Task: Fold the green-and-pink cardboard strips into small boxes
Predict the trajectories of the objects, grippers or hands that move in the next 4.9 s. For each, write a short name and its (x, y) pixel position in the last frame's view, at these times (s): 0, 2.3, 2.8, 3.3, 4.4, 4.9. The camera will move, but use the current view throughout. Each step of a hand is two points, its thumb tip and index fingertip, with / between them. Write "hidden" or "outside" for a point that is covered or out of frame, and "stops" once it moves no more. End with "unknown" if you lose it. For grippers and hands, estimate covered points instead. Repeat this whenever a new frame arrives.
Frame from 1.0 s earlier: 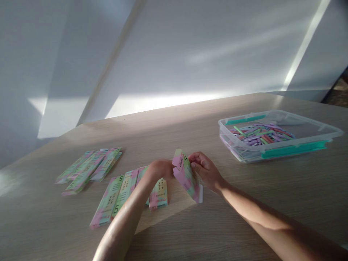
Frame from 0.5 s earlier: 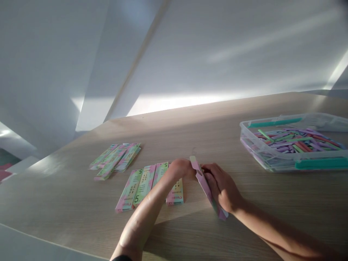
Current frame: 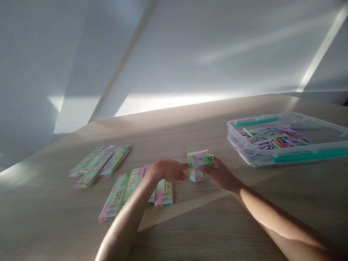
green-and-pink cardboard box: (200, 166) (200, 165) (199, 168) (199, 170) (200, 173) (195, 173)
left hand: (185, 180)/(187, 174) (190, 183)/(189, 152) unknown
right hand: (198, 168)/(194, 164) (204, 163)/(207, 151) (205, 166)/(206, 154) (206, 170)/(206, 157) (204, 172)/(200, 159) (204, 175)/(202, 167)

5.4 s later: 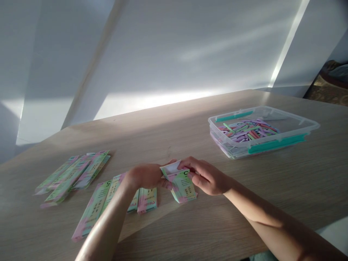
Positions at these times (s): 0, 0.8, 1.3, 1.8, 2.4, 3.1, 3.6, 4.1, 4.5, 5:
green-and-pink cardboard box: (181, 183) (179, 185) (174, 183) (174, 180) (173, 180) (177, 177) stops
right hand: (189, 178)/(180, 172) (184, 175)/(181, 167) (188, 177)/(183, 169) (184, 178)/(181, 169) (184, 178)/(181, 170) (186, 171)/(182, 167) (188, 166)/(183, 162) (187, 169)/(182, 165) (189, 170)/(184, 167) (188, 171)/(177, 158)

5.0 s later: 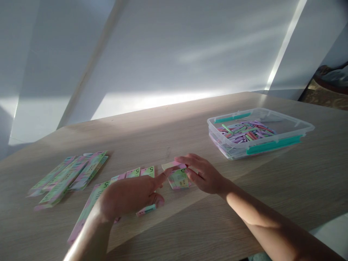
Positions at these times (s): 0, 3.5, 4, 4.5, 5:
left hand: (163, 198)/(170, 174) (157, 195)/(168, 172) (160, 194)/(167, 173) unknown
right hand: (188, 172)/(177, 159) (183, 163)/(179, 164) (184, 168)/(179, 167) (186, 174)/(178, 168) (185, 175)/(173, 168)

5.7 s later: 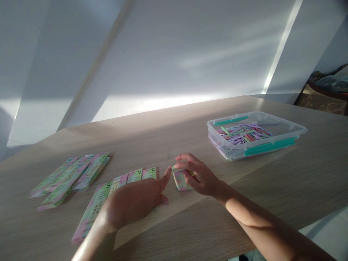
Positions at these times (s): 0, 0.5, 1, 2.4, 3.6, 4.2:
green-and-pink cardboard box: (182, 179) (183, 178) (182, 179) (180, 172) (173, 174) (172, 172)
right hand: (185, 174)/(175, 168) (185, 171)/(177, 167) (186, 172)/(171, 168) (186, 185)/(178, 174) (173, 178)/(171, 171) (173, 175)/(170, 167)

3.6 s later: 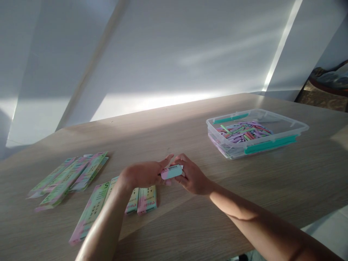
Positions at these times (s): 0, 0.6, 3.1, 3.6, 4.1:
left hand: (170, 184)/(172, 154) (171, 183)/(172, 153) (167, 191)/(169, 162) (161, 191)/(171, 162) (159, 187)/(172, 160)
right hand: (171, 178)/(170, 171) (172, 175)/(169, 167) (182, 169)/(183, 153) (185, 166)/(185, 155) (186, 166)/(181, 159)

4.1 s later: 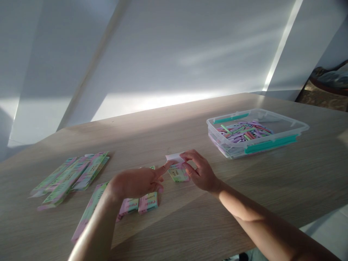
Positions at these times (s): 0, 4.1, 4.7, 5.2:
left hand: (160, 187)/(173, 160) (171, 182)/(173, 168) (170, 178)/(170, 151) (173, 181)/(176, 161)
right hand: (186, 165)/(181, 158) (179, 164)/(175, 152) (174, 172)/(171, 155) (174, 175)/(170, 153)

